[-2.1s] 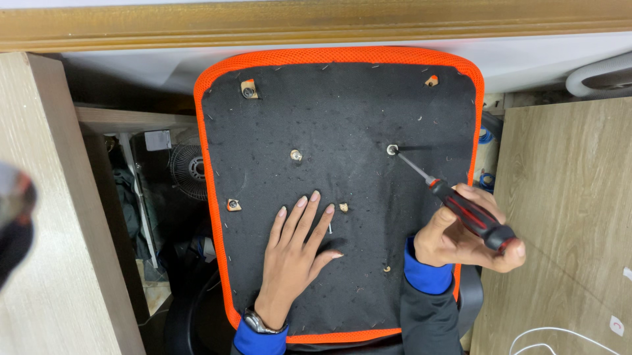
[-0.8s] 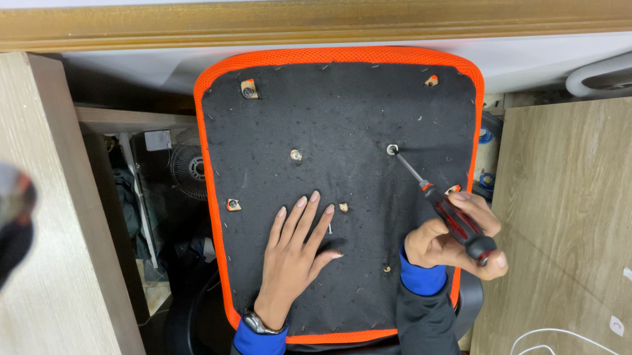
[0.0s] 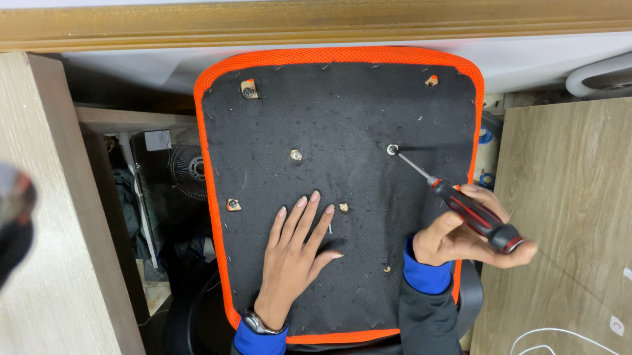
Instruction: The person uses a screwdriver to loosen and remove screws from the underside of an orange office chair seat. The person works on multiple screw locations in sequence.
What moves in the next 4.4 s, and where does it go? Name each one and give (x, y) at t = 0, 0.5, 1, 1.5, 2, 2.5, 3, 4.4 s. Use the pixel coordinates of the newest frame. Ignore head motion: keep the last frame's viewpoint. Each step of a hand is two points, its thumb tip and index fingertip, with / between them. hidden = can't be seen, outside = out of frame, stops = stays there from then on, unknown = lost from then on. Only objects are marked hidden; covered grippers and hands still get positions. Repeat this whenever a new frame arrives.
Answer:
right hand: (459, 205)/(541, 244) (463, 205)/(544, 242) (454, 205)/(536, 245) (458, 204)/(534, 244) (464, 205)/(549, 240) (463, 203)/(550, 242) (452, 199)/(533, 227) (456, 206)/(530, 234)

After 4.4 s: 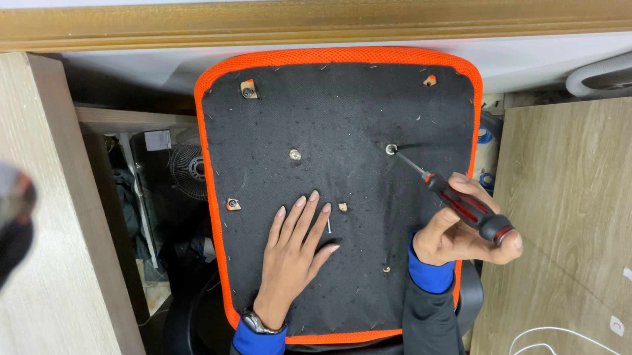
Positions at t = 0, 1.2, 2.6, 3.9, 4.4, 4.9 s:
red and black screwdriver: (455, 198) (458, 199) (447, 209) (459, 201) (451, 206) (459, 200)
right hand: (457, 206)/(530, 233) (454, 205)/(530, 236) (453, 223)/(519, 251) (460, 214)/(531, 242) (449, 214)/(521, 247) (443, 207)/(538, 239)

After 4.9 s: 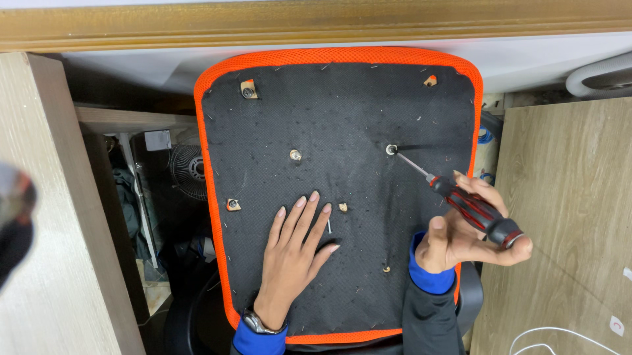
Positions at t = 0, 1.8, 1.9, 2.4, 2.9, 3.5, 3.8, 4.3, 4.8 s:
right hand: (443, 207)/(538, 239) (456, 216)/(531, 247) (467, 217)/(539, 247) (468, 213)/(548, 243) (462, 206)/(537, 243) (449, 214)/(529, 244) (453, 208)/(532, 243) (453, 207)/(530, 240) (456, 204)/(534, 240)

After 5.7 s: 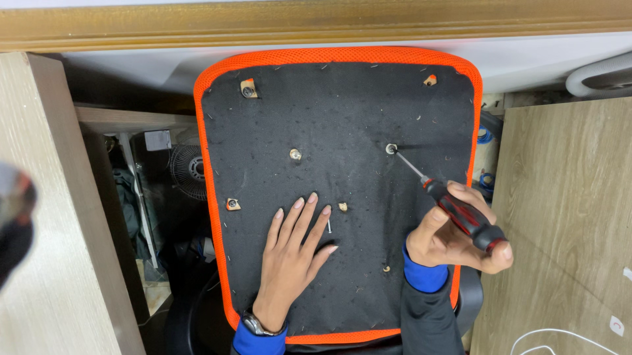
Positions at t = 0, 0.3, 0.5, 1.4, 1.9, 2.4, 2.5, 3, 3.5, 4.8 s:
red and black screwdriver: (451, 205) (461, 199) (450, 206) (442, 211) (435, 217) (449, 213) (453, 208) (454, 203) (449, 207) (461, 202)
right hand: (446, 207)/(514, 243) (459, 202)/(539, 238) (455, 208)/(529, 241) (436, 215)/(504, 249) (426, 218)/(490, 262) (444, 217)/(516, 253) (452, 216)/(525, 245) (455, 213)/(516, 242) (448, 214)/(510, 246) (462, 212)/(532, 247)

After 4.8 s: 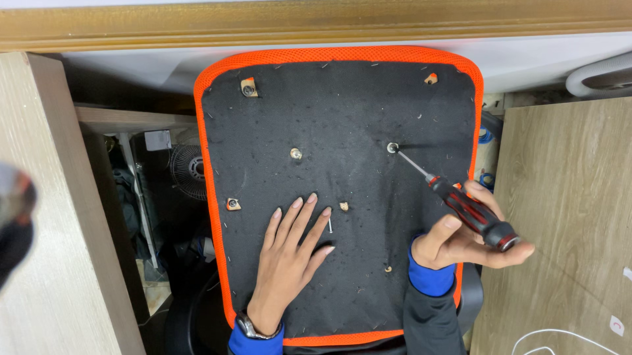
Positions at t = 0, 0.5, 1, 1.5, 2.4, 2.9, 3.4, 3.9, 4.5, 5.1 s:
red and black screwdriver: (458, 201) (446, 207) (449, 208) (450, 209) (451, 209) (451, 207) (449, 210) (449, 210) (452, 209) (456, 205)
right hand: (459, 211)/(529, 246) (444, 214)/(508, 243) (447, 213)/(513, 248) (447, 217)/(515, 248) (447, 215)/(517, 251) (446, 212)/(517, 250) (444, 212)/(517, 252) (444, 208)/(516, 249) (451, 211)/(527, 249) (454, 208)/(526, 245)

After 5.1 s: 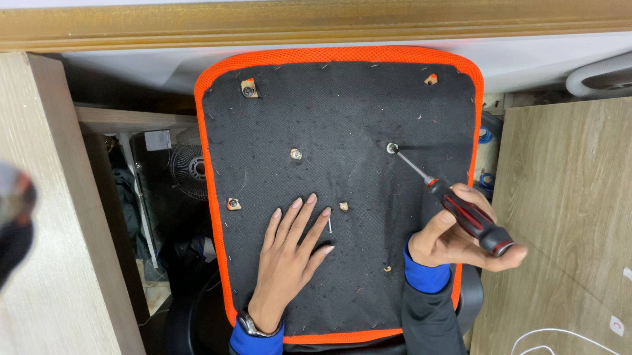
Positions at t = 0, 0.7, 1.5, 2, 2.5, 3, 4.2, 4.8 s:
right hand: (454, 208)/(526, 245) (453, 209)/(524, 247) (447, 215)/(515, 250) (458, 216)/(527, 250) (456, 215)/(525, 245) (454, 209)/(517, 247) (462, 225)/(530, 252) (468, 232)/(532, 230)

